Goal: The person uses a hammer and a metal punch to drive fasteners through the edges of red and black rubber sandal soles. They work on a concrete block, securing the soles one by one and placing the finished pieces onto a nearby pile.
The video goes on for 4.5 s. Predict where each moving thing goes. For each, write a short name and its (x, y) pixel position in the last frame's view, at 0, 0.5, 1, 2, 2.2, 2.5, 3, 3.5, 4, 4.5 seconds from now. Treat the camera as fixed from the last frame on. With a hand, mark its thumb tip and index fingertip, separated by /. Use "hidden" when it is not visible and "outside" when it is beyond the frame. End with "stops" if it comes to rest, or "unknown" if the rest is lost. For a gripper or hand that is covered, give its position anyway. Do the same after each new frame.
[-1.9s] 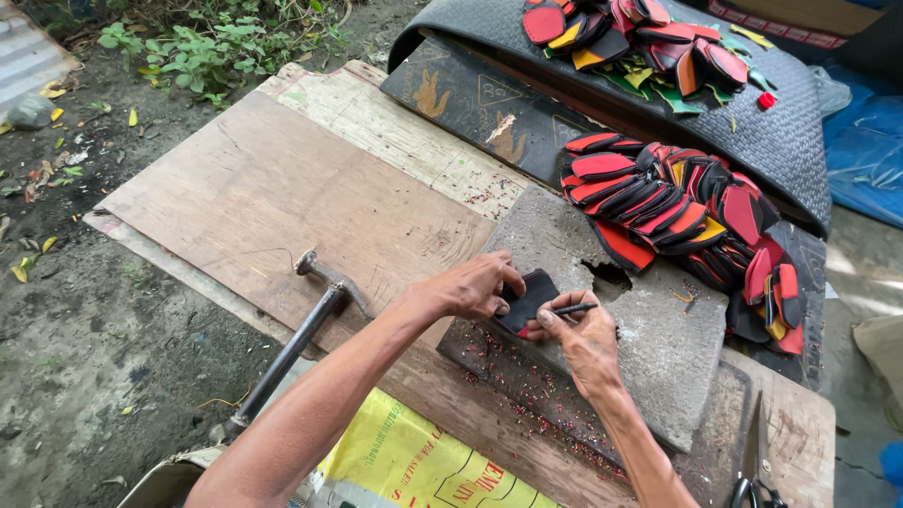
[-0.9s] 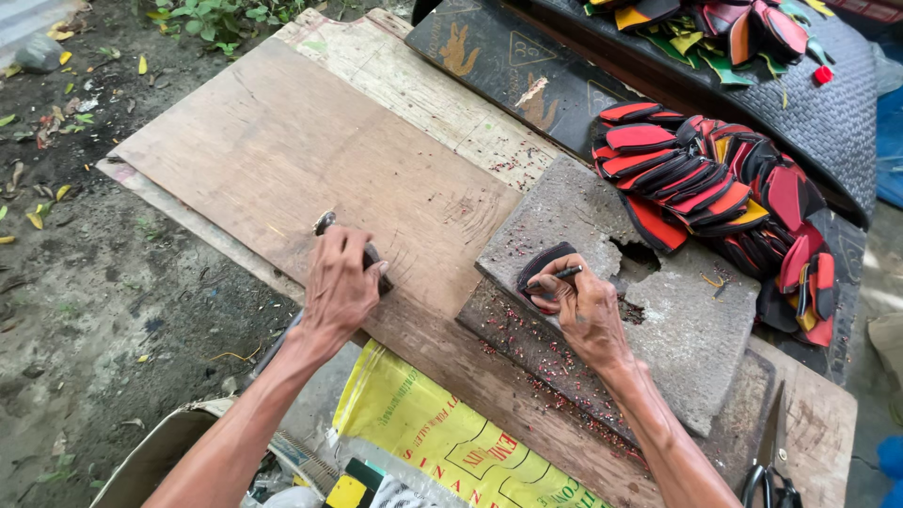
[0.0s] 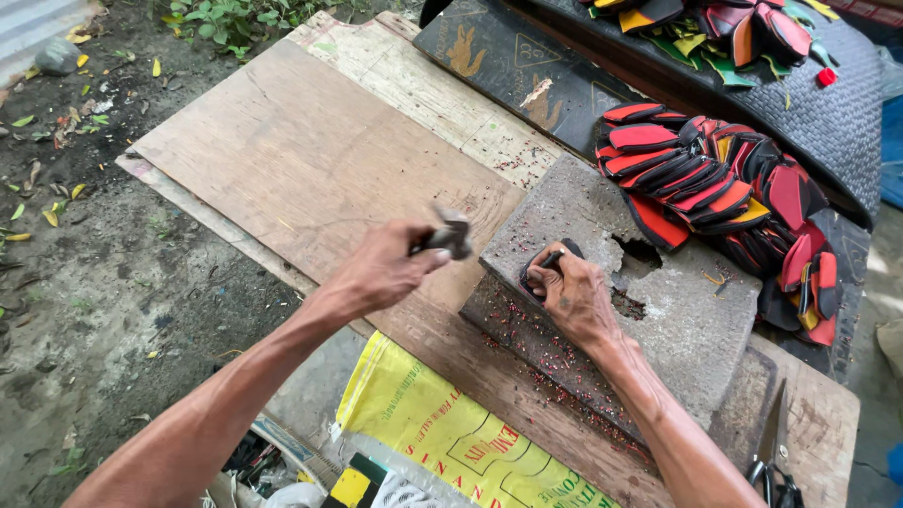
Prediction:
metal claw hammer: (432, 240) (529, 162) (575, 54) (514, 201) (530, 199) (583, 65) (523, 212) (523, 212) (585, 184) (510, 262)
thin dark metal punch: (550, 261) (550, 255) (548, 257) (557, 263) (556, 262) (550, 263) (565, 262) (558, 268) (558, 265) (587, 266)
left hand: (444, 252)/(447, 255) (539, 177)/(509, 182) (571, 117)/(563, 120) (518, 216)/(501, 212) (540, 217)/(515, 215) (583, 123)/(563, 123) (527, 227)/(507, 223) (529, 226)/(509, 222) (576, 214)/(570, 223) (508, 273)/(487, 272)
right hand: (537, 264)/(536, 271) (537, 261)/(537, 271) (532, 262)/(534, 268) (549, 269)/(543, 273) (548, 265)/(541, 275) (535, 270)/(536, 275) (548, 270)/(549, 272) (547, 271)/(544, 280) (543, 271)/(545, 277) (572, 269)/(569, 273)

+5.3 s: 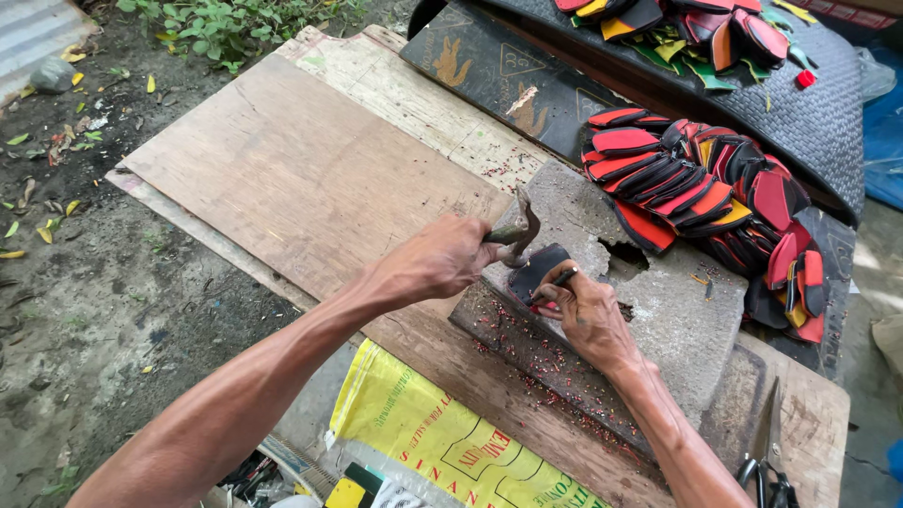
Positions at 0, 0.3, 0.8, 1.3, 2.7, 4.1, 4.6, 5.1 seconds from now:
metal claw hammer: (501, 236) (517, 219) (575, 178) (508, 236) (507, 232) (496, 259) (492, 255) (528, 210)
left hand: (499, 246)/(491, 250) (522, 231)/(509, 235) (569, 205)/(555, 214) (515, 248)/(501, 251) (515, 247)/(505, 243) (495, 274)/(480, 270) (489, 269)/(481, 264) (529, 229)/(511, 236)

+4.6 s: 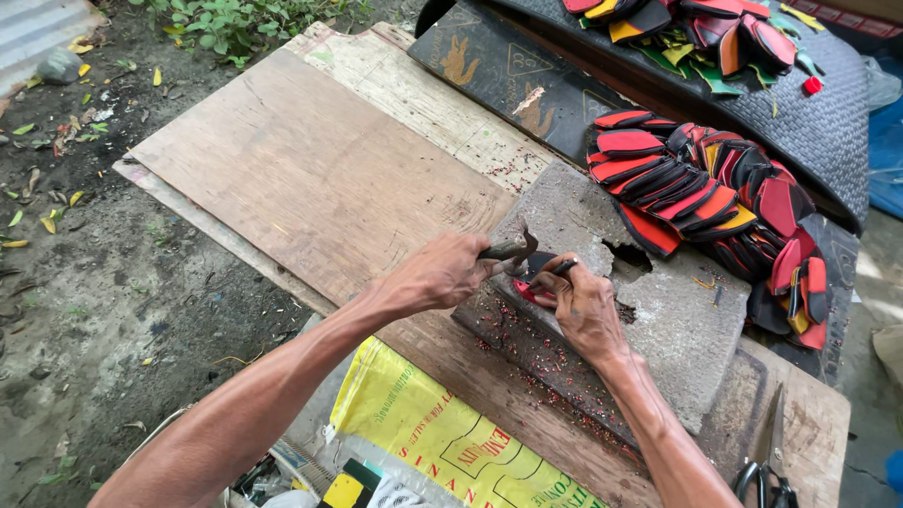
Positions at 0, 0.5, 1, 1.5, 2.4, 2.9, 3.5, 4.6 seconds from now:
metal claw hammer: (498, 251) (536, 205) (569, 67) (510, 244) (503, 225) (541, 229) (538, 217) (542, 236)
left hand: (495, 265)/(487, 260) (538, 225)/(518, 232) (573, 135)/(568, 150) (511, 259)/(492, 260) (500, 241)/(488, 244) (548, 245)/(525, 242) (543, 233)/(519, 235) (530, 244)/(514, 254)

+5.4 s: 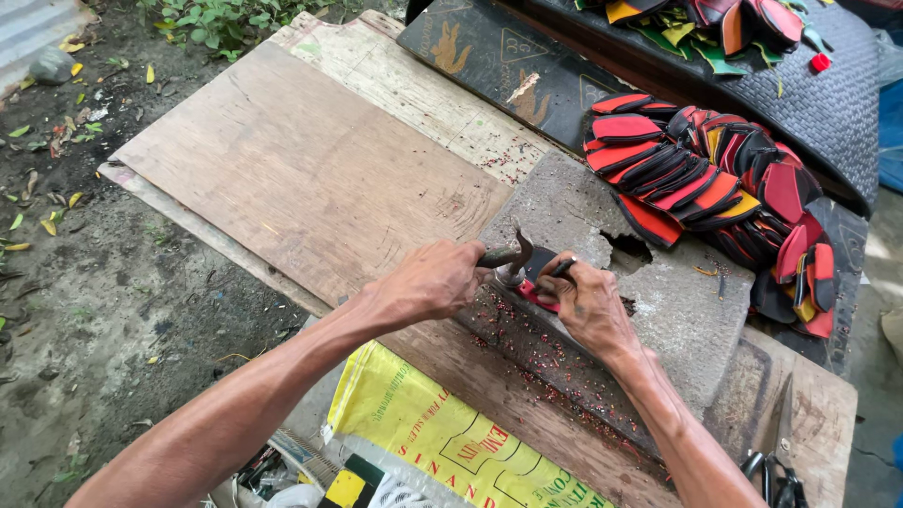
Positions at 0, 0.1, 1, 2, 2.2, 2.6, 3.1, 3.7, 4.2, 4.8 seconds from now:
metal claw hammer: (494, 258) (494, 255) (527, 223) (550, 229) (581, 99) (520, 233) (490, 265) (488, 267) (526, 178) (501, 261)
left hand: (480, 271)/(472, 269) (490, 268)/(474, 269) (528, 238)/(506, 240) (555, 240)/(524, 248) (571, 157)/(556, 171) (514, 255)/(499, 254) (479, 279)/(471, 270) (472, 284)/(472, 273) (525, 204)/(504, 217) (491, 270)/(477, 269)

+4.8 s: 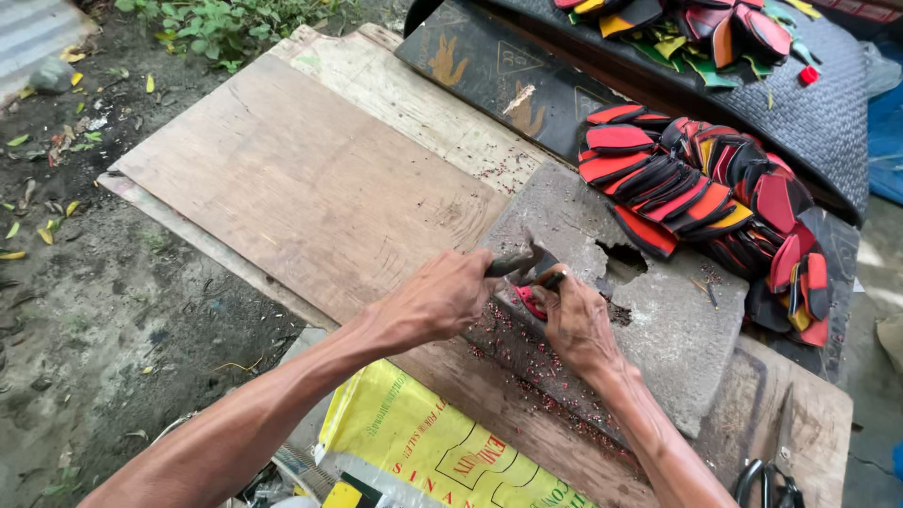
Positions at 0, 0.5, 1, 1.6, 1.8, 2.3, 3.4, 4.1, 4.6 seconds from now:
metal claw hammer: (502, 265) (492, 270) (492, 267) (564, 213) (513, 265) (496, 270) (556, 229) (490, 267) (487, 266)
thin dark metal punch: (552, 281) (565, 281) (560, 281) (554, 284) (559, 288) (570, 284) (558, 281) (574, 274) (567, 278)
red and black rubber sole piece: (538, 284) (544, 272) (543, 271) (542, 287) (535, 290) (551, 277) (548, 279) (548, 273) (550, 270)
left hand: (492, 274)/(478, 274) (477, 285)/(469, 278) (475, 285)/(468, 278) (558, 236)/(581, 214) (504, 285)/(485, 289) (482, 286)/(475, 278) (555, 242)/(547, 246) (466, 279)/(470, 276) (469, 283)/(469, 279)
right hand: (541, 287)/(546, 287) (557, 285)/(547, 287) (557, 284)/(544, 284) (542, 289)/(546, 292) (553, 289)/(549, 287) (568, 290)/(552, 288) (549, 285)/(552, 289) (557, 278)/(552, 286) (557, 282)/(550, 285)

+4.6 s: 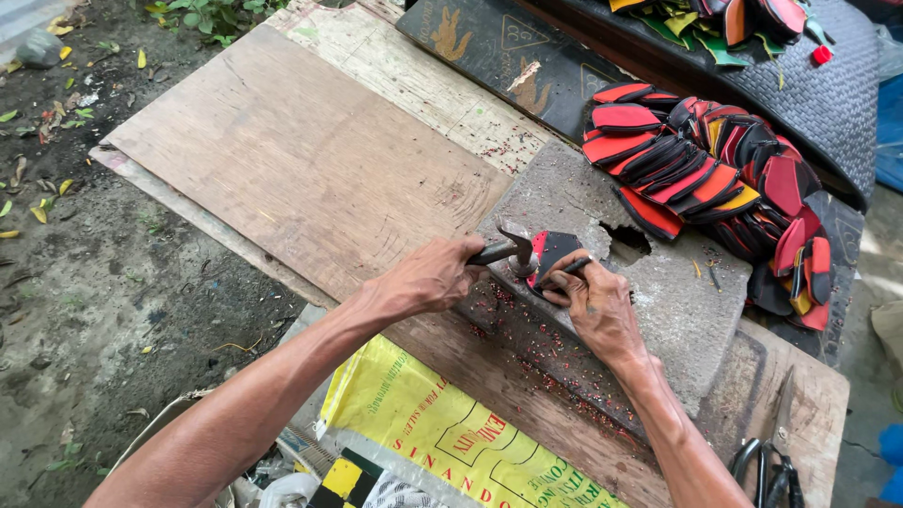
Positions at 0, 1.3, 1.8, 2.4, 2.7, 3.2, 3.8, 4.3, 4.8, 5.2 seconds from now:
metal claw hammer: (491, 254) (534, 192) (504, 261) (502, 256) (560, 181) (578, 96) (504, 246) (491, 249) (492, 248) (558, 102)
thin dark metal punch: (571, 267) (578, 278) (584, 272) (569, 271) (557, 265) (553, 265) (562, 254) (574, 259) (567, 260) (559, 259)
left hand: (472, 271)/(473, 266) (537, 213)/(510, 224) (499, 278)/(490, 270) (502, 273)/(494, 268) (545, 210)/(528, 228) (546, 152)/(560, 150) (497, 261)/(490, 261) (485, 261)/(481, 266) (485, 260)/(480, 263) (548, 148)/(543, 161)
right hand: (561, 270)/(554, 273) (561, 276)/(560, 276) (567, 273)/(561, 274) (563, 271)/(549, 273) (549, 271)/(547, 281) (547, 273)/(551, 277) (547, 258)/(546, 263) (559, 265)/(555, 267) (559, 263)/(548, 265) (544, 265)/(549, 270)

